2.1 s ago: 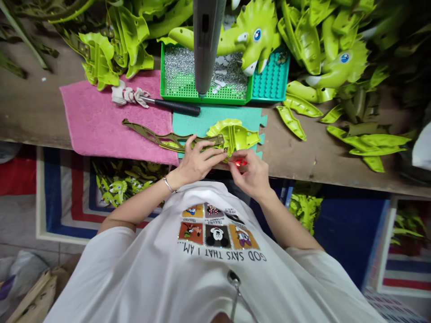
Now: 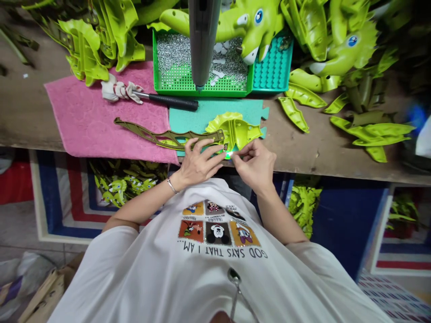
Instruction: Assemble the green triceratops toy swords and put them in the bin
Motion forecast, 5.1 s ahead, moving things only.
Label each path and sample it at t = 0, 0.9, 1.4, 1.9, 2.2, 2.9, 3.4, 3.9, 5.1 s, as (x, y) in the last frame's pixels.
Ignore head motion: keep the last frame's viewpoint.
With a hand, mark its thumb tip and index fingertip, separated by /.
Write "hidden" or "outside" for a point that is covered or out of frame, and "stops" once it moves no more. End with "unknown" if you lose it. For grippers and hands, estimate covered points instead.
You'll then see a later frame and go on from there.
green triceratops shell half with blue eye: (253, 20) (253, 20) (259, 3) outside (231, 136) (228, 135) (230, 127) (227, 135) (228, 113)
hollow green triceratops shell half: (231, 131) (231, 131) (231, 132) (233, 133) (232, 137) (231, 145) (230, 139) (228, 144) (224, 123)
olive openwork blade strip: (160, 138) (161, 137) (160, 137) (162, 134) (144, 127) (160, 136) (162, 136) (150, 131) (142, 121)
left hand: (219, 165)/(225, 156) (224, 168)/(229, 154) (226, 166)/(228, 154) (222, 169)/(229, 155) (217, 165)/(219, 153) (216, 165)/(222, 160) (215, 166)/(225, 157) (208, 149)/(206, 129) (205, 129)/(208, 111)
right hand: (235, 156)/(242, 157) (233, 154)/(241, 155) (219, 35)/outside unknown

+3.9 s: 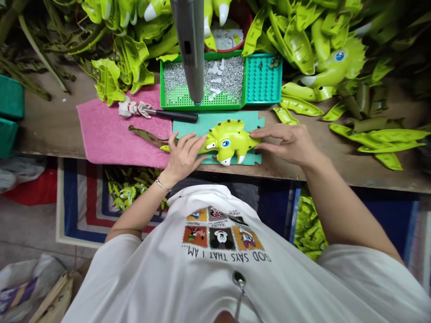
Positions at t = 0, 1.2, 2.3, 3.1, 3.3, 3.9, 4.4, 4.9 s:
green triceratops shell half with blue eye: (224, 144) (223, 123) (222, 146) (224, 148) (226, 146) (217, 143) (220, 142) (216, 141)
hollow green triceratops shell half: (226, 152) (220, 133) hidden hidden hidden hidden hidden hidden
olive openwork blade strip: (156, 141) (149, 133) (150, 134) (158, 137) (159, 134) (154, 130) (155, 130) (159, 131)
long olive openwork blade with handle: hidden hidden hidden hidden hidden hidden outside (283, 116)
left hand: (207, 156)/(205, 138) (204, 138)/(207, 122) (166, 146)/(168, 134) (209, 153)/(216, 135) (212, 151)/(216, 132) (206, 145)/(214, 124) (222, 148)/(222, 116) (282, 146)/(280, 128)
right hand: (254, 146)/(250, 139) (227, 146)/(224, 133) (175, 150)/(169, 149) (253, 124)/(254, 124) (254, 124)/(254, 123) (294, 82)/(286, 90) outside (257, 174)/(269, 160)

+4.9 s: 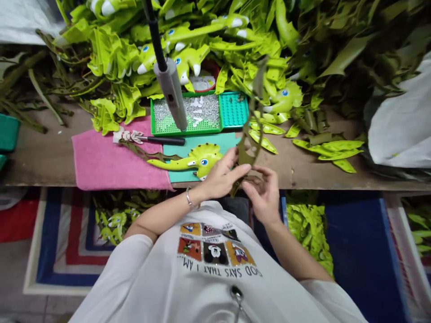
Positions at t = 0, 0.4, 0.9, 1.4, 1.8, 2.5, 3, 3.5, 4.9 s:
green triceratops shell half with blue eye: (201, 161) (201, 161) (207, 162) (208, 164) (206, 162) (203, 163) (166, 167) (172, 167) (164, 164)
olive openwork blade strip: (151, 156) (151, 156) (154, 157) (152, 158) (151, 158) (145, 156) (101, 158) (86, 149) (94, 151)
long olive openwork blade with handle: (251, 139) (286, 159) (269, 136) (271, 147) (268, 146) (296, 142) (232, 150) (229, 155) (225, 150)
short olive handle cover: hidden hidden hidden hidden hidden hidden (315, 135) (299, 135) (198, 164)
left hand: (251, 163)/(250, 148) (252, 195)/(252, 156) (217, 183)/(217, 149) (218, 186)/(216, 152) (220, 184)/(215, 151) (199, 185)/(196, 177) (178, 176)/(173, 166) (186, 176)/(180, 168) (181, 173)/(179, 162)
right hand: (239, 188)/(247, 174) (237, 184)/(242, 171) (235, 153)/(233, 149) (235, 156)/(231, 154) (228, 161)/(228, 159) (227, 165)/(233, 153) (302, 139)/(310, 130) (292, 134)/(288, 128) (198, 171)/(192, 166)

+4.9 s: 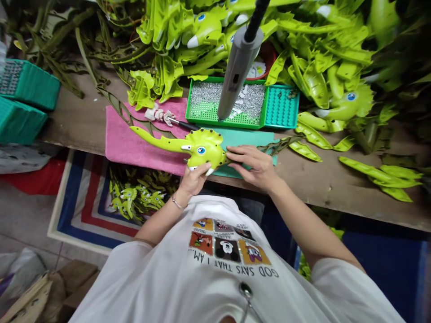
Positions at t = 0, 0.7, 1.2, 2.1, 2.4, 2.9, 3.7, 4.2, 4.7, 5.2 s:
green triceratops shell half with blue eye: (200, 151) (193, 152) (187, 154) (183, 145) (188, 146) (183, 153) (183, 152) (183, 150) (185, 147) (192, 147)
olive openwork blade strip: (135, 122) (121, 117) (123, 106) (148, 111) (156, 116) (149, 131) (146, 131) (142, 127) (143, 124) (150, 126)
long olive openwork blade with handle: (271, 148) (267, 151) (290, 168) (256, 164) (271, 159) (266, 160) (266, 156) (270, 154) (255, 153) (263, 160)
short olive handle cover: (232, 158) (225, 163) (222, 168) hidden hidden hidden hidden hidden hidden hidden
small curved green shell piece: (305, 151) (305, 151) (305, 151) (298, 147) (285, 152) (268, 165) (261, 162) (266, 159) (257, 155) (263, 161)
small curved green shell piece: (314, 135) (314, 135) (314, 135) (314, 135) (314, 135) (314, 135) (314, 135) (314, 135) (314, 135) (317, 125)
left hand: (214, 164)/(210, 151) (216, 166)/(210, 154) (213, 169)/(206, 155) (227, 169)/(235, 158) (239, 170)/(244, 154) (229, 175)/(237, 152) (230, 172)/(234, 154) (225, 169)/(231, 155) (223, 164)/(229, 153) (235, 172)/(238, 159)
right hand: (229, 165)/(225, 158) (221, 168)/(216, 166) (220, 178)/(220, 168) (303, 150)/(304, 141) (292, 160)/(292, 148) (259, 172)/(262, 159) (252, 171)/(258, 155) (258, 159)/(262, 155) (354, 135)/(352, 130) (323, 138)/(322, 127)

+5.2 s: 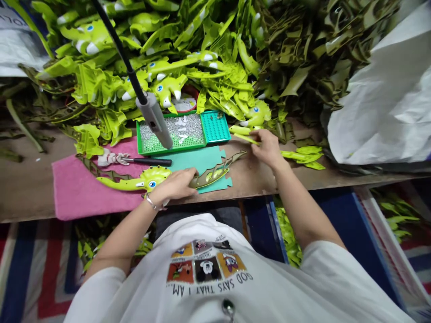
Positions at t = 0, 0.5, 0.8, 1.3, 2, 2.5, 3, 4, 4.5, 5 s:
green triceratops shell half with blue eye: (151, 180) (151, 177) (150, 176) (150, 177) (151, 175) (152, 174) (150, 175) (143, 160) (146, 163) (154, 182)
long olive openwork blade with handle: (215, 173) (222, 165) (222, 163) (223, 165) (215, 166) (218, 165) (221, 163) (230, 160) (217, 161) (220, 163)
small curved green shell piece: (245, 135) (203, 182) (205, 181) (204, 181) (211, 174) (212, 174) (216, 168) (214, 162) (213, 159) (210, 176)
left hand: (196, 191)/(197, 178) (204, 167)/(195, 183) (204, 169)/(195, 183) (203, 189)/(199, 185) (203, 185)/(203, 178) (204, 184)/(203, 177) (187, 179)/(196, 164) (195, 158)/(199, 150) (205, 164)/(204, 155) (197, 183)/(201, 170)
right hand: (252, 144)/(249, 135) (205, 188)/(202, 177) (206, 187)/(202, 176) (206, 187)/(201, 174) (224, 163)/(226, 167) (225, 164)/(229, 169) (204, 184)/(202, 175) (196, 162)/(194, 162) (212, 164)/(209, 156) (217, 176)/(207, 172)

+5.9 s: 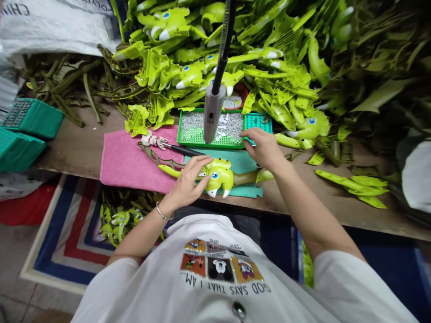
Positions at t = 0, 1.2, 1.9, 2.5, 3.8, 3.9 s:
pinch of small silver screws: (241, 135) (236, 160) (235, 150) (235, 148) hidden hidden
left hand: (208, 175)/(213, 161) (228, 162)/(227, 158) (194, 175)/(188, 170) (201, 175)/(206, 169) (195, 131)/(200, 131) (196, 127)/(201, 124)
right hand: (245, 144)/(237, 139) (236, 160)/(241, 157) (236, 153)/(234, 153) (234, 149)/(235, 147) (232, 134)/(227, 130) (231, 132)/(227, 128)

